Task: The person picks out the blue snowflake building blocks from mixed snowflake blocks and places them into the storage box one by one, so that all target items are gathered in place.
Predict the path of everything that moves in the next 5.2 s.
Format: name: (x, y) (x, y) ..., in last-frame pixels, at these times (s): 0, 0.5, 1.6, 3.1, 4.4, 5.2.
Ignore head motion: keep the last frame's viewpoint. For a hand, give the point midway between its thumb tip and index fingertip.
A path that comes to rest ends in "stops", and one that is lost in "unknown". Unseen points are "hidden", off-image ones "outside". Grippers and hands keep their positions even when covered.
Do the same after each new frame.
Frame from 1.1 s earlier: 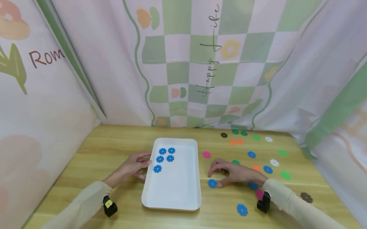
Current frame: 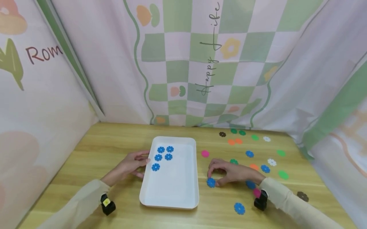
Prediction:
blue snowflake block: (211, 183) (211, 180) (199, 153) (167, 167) stops
right hand: (219, 182) (220, 179) (210, 151) (177, 164) (216, 138) (253, 145)

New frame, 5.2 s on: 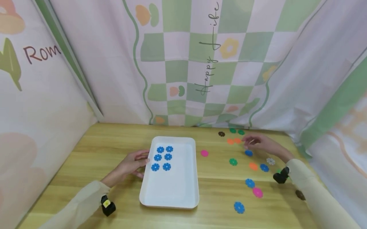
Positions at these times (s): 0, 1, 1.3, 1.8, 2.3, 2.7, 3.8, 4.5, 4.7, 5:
blue snowflake block: (248, 153) (248, 153) (249, 153) (250, 153) (251, 144) (244, 141) (188, 148) (162, 169) (158, 174) (155, 177)
right hand: (252, 144) (256, 152) (256, 153) (257, 153) (257, 150) (251, 143) (199, 147) (173, 167) (169, 172) (164, 176)

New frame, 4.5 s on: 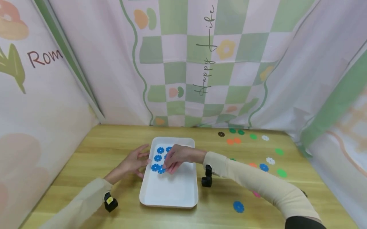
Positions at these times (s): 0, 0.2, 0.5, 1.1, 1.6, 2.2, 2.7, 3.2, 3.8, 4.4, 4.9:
blue snowflake block: (161, 169) (158, 174) (154, 177) (152, 180) stops
blue snowflake block: (239, 207) (239, 207) (239, 207) (239, 207) (239, 207) (239, 207) (239, 207) (238, 206) (229, 198) (226, 190) (212, 167)
right hand: (172, 167) (169, 172) (164, 176) (164, 172) (175, 154) (206, 152) (228, 176) (239, 202) (234, 198) (232, 190) (220, 166)

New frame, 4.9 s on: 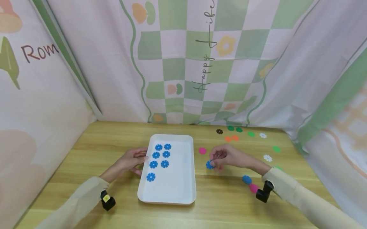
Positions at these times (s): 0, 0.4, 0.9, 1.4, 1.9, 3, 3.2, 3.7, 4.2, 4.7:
blue snowflake block: (210, 165) (194, 160) (172, 167) (164, 178) stops
right hand: (219, 163) (203, 159) (181, 164) (172, 172) (174, 168) (246, 144) (256, 146) (268, 158) (269, 162) (267, 162)

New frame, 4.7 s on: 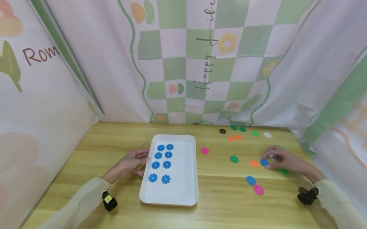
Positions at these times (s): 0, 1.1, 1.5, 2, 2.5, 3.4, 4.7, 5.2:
blue snowflake block: (264, 163) (256, 158) (236, 149) (196, 155) (166, 169) (151, 193) stops
right hand: (272, 163) (265, 155) (245, 147) (206, 152) (175, 165) (160, 188) (202, 155) (238, 164)

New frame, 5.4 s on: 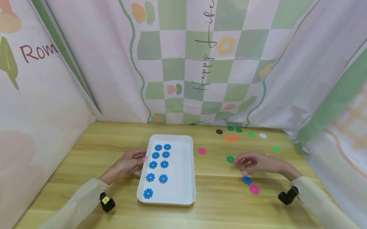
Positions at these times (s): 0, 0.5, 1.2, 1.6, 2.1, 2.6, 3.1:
blue snowflake block: (247, 181) (247, 181) (245, 178) (247, 177) (227, 158) (175, 172) (161, 192)
right hand: (246, 168) (252, 176) (252, 178) (254, 174) (235, 156) (186, 170) (171, 188)

